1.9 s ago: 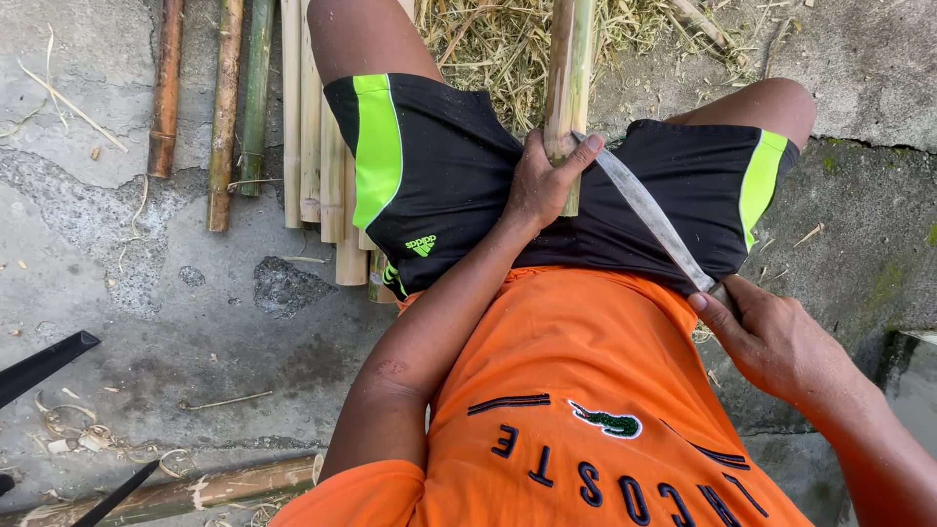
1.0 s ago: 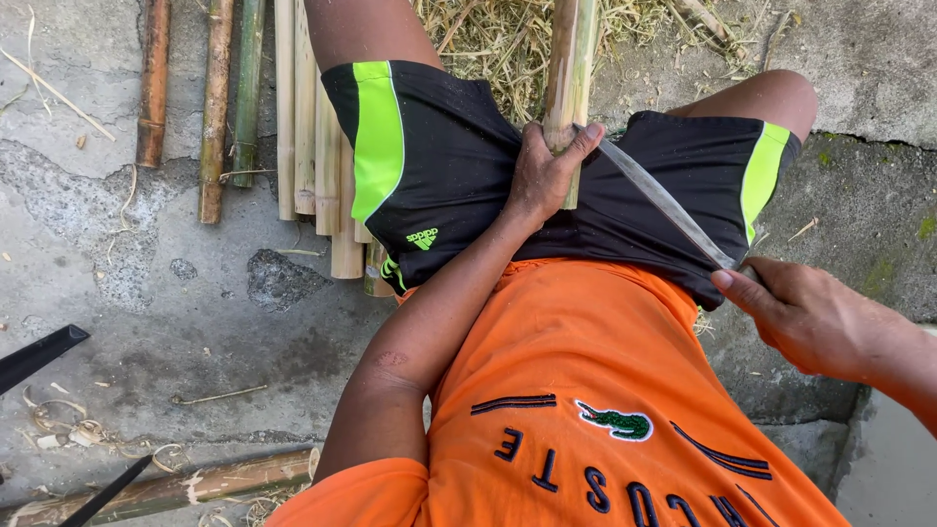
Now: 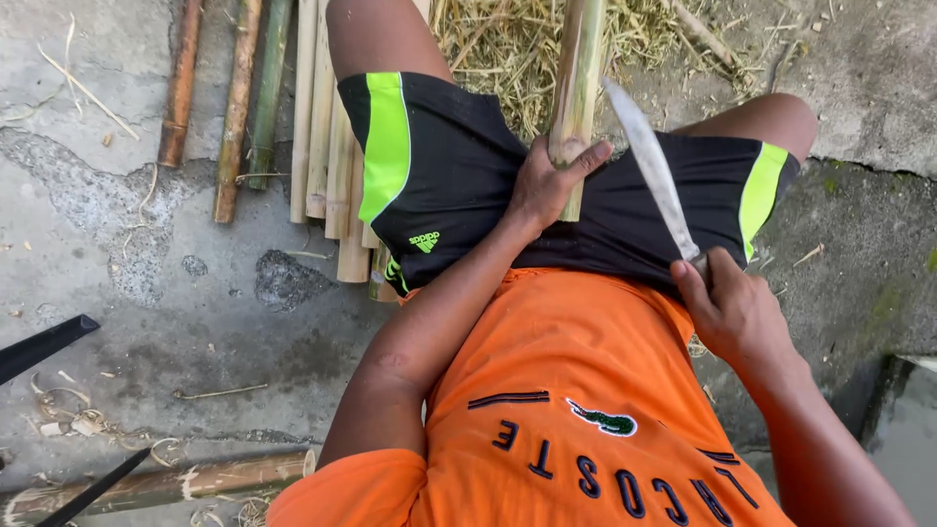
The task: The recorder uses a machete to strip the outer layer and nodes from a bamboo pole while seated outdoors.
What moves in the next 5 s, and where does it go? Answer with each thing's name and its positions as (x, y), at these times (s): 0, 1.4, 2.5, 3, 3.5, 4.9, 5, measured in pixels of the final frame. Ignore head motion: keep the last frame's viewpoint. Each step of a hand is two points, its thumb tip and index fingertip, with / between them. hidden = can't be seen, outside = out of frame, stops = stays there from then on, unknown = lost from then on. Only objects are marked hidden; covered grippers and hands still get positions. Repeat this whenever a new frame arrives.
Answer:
curved steel machete: (660, 184) (650, 221) (635, 181) (674, 194) (700, 154) (693, 154) (689, 157)
left hand: (598, 153)/(569, 143) (596, 143)/(579, 141) (595, 137)/(583, 145) (590, 139)/(567, 133) (591, 137)/(573, 132) stops
right hand: (678, 267)/(709, 283) (678, 293)/(710, 320) (647, 261)/(680, 273) (712, 268)/(755, 267) (762, 206)/(812, 207) (759, 200)/(805, 205) (749, 208)/(797, 213)

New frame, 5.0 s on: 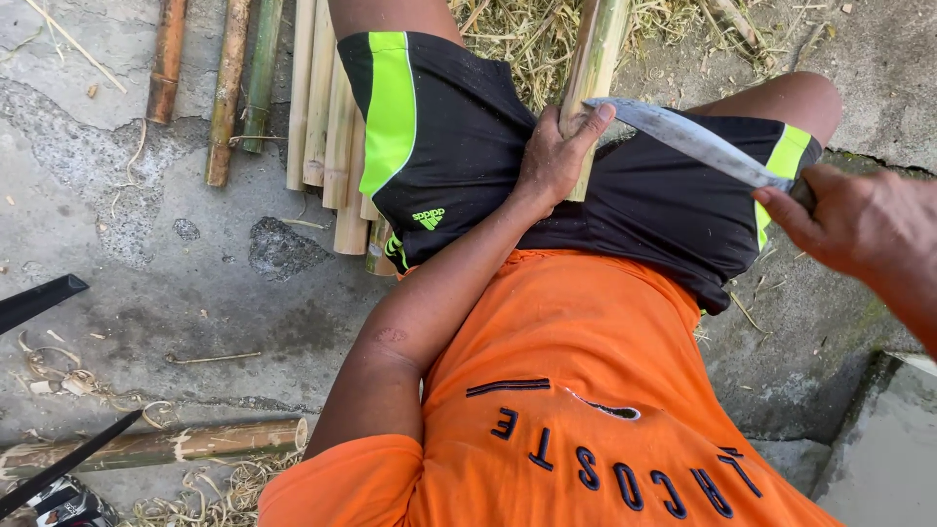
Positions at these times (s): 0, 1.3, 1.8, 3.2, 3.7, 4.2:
curved steel machete: (709, 146) (686, 186) (652, 213) (640, 213) (640, 181) (658, 191)
right hand: (767, 204)/(815, 212) (730, 258)/(778, 277) (661, 290)/(697, 310) (642, 290)/(670, 312) (650, 259)/(682, 279) (688, 256)/(720, 284)

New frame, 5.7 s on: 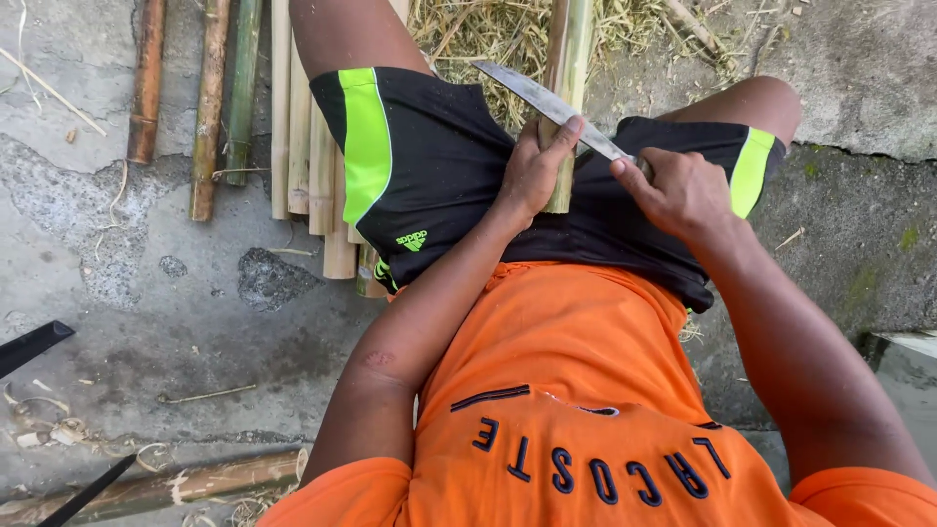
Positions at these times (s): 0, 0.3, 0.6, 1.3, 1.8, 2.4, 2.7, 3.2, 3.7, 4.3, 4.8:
curved steel machete: (574, 122) (559, 122) (554, 134) (548, 128) (552, 55) (540, 145) (533, 160) (535, 155) (536, 150) (529, 101) (622, 46)
partly peeled yellow-green bamboo pole: (568, 59) (560, 66) (555, 67) (554, 66) (542, 80) (549, 61) (547, 70) (541, 82) (542, 72) (534, 82) (562, 24)
left hand: (577, 118)/(569, 125) (573, 122)/(560, 123) (571, 122)/(550, 131) (571, 152)/(537, 142) (567, 152)/(538, 147) (540, 119)/(550, 151) (546, 132)/(551, 164) (547, 129)/(535, 157) (562, 157)/(527, 144) (553, 158)/(540, 146) (548, 117)/(563, 132)
right hand: (616, 162)/(647, 179) (608, 157)/(641, 160) (604, 151)/(642, 143) (597, 145)/(624, 147) (604, 87)/(638, 96) (588, 163)/(618, 160) (580, 170)/(618, 170) (584, 122)/(631, 120) (588, 164)/(616, 168) (586, 97)/(615, 105) (611, 129)/(586, 140)

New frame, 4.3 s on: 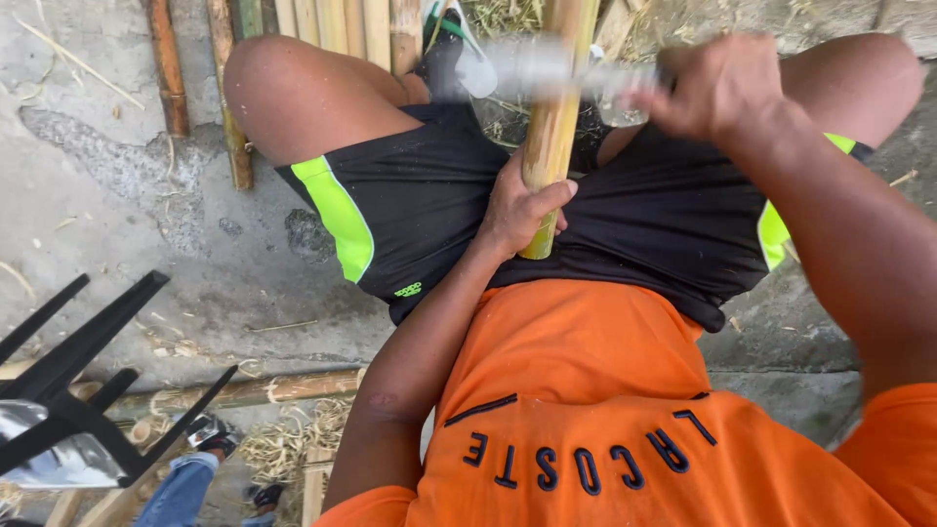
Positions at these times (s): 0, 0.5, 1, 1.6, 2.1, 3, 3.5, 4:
curved steel machete: (564, 70) (682, 46) (858, 163) (844, 32) outside (535, 110) (528, 112) (522, 114)
partly peeled yellow-green bamboo pole: (561, 70) (591, 21) (565, 4) (478, 204) (486, 274) (515, 230) (506, 248) (504, 227)
left hand: (571, 185)/(564, 151) (554, 168)/(585, 161) (627, 225)/(637, 167) (497, 224)/(504, 153) (563, 200)/(555, 157) (592, 156)/(585, 127) (597, 140)/(562, 131) (587, 158)/(563, 120)
right hand: (638, 76)/(687, 70) (639, 183)/(618, 163) (722, 363)/(685, 246) (763, 184)/(723, 187) outside/(664, 41) (596, 155)/(644, 145) (712, 15)/(734, 63) (588, 157)/(615, 139)

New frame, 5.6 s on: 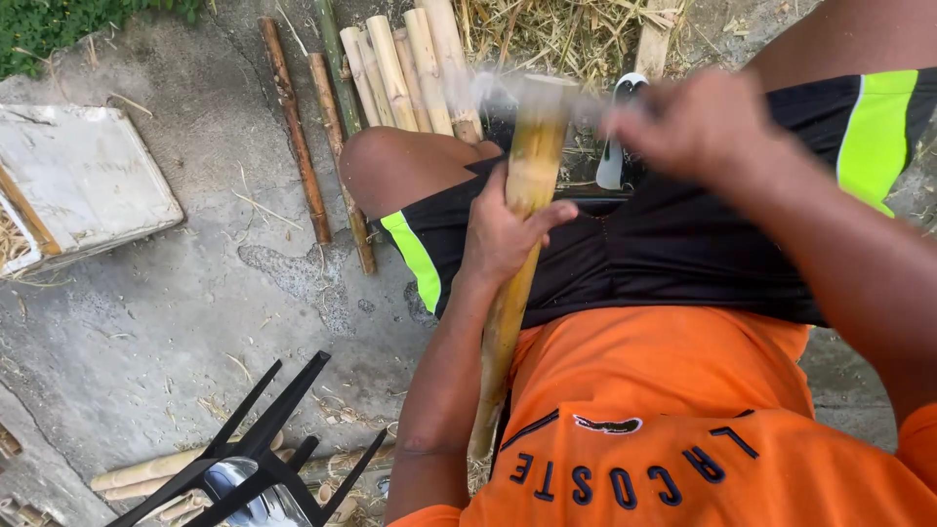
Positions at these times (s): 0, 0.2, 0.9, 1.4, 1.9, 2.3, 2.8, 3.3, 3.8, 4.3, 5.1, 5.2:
curved steel machete: (549, 100) (545, 105) (529, 130) (508, 174) (549, 107) (547, 113) (533, 124) (559, 87) (572, 163) (594, 121) (626, 60) (616, 75)
left hand: (580, 211)/(551, 182) (561, 218)/(530, 180) (569, 205)/(559, 184) (559, 200)/(557, 176) (564, 193)/(546, 169) (568, 198)/(556, 175) (560, 177)/(543, 150) (569, 191)/(546, 176) (552, 185)/(533, 173) (557, 200)/(537, 178) (557, 193)/(518, 190) (557, 195)/(520, 183)
right hand: (613, 124)/(657, 108) (839, 42)/(831, 44) (601, 147)/(657, 138) (565, 199)/(621, 180) (610, 131)/(671, 111) (615, 131)/(670, 123) (596, 164)/(629, 145) (615, 104)/(663, 91) (628, 186)/(672, 164) (728, 45)/(790, 59) (690, 105)/(755, 101) (776, 71)/(819, 83)

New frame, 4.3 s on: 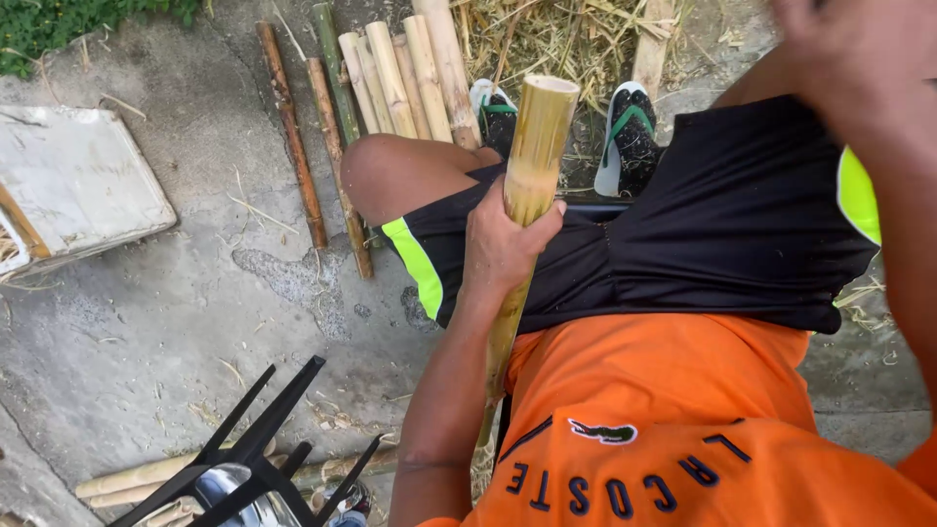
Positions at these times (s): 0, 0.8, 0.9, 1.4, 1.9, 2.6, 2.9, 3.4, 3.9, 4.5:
curved steel machete: (591, 121) (622, 61) (612, 76) (565, 154) (563, 177) (576, 175) (568, 180) (574, 176) (706, 25) (575, 175)
left hand: (556, 198)/(535, 177) (555, 192)/(516, 189) (555, 194)/(518, 182) (551, 192)/(509, 177) (552, 195)/(525, 180) (549, 199)/(532, 175) (550, 202)/(542, 182) (556, 201)/(535, 173) (547, 200)/(516, 174) (561, 204)/(549, 199)
right hand: (722, 45)/(783, 59) (685, 105)/(749, 101) (769, 72)/(811, 84) (618, 180)/(680, 159) (616, 199)/(674, 187) (629, 195)/(668, 172) (619, 197)/(666, 178) (631, 198)/(682, 177) (739, 82)/(766, 99) (631, 184)/(687, 166)

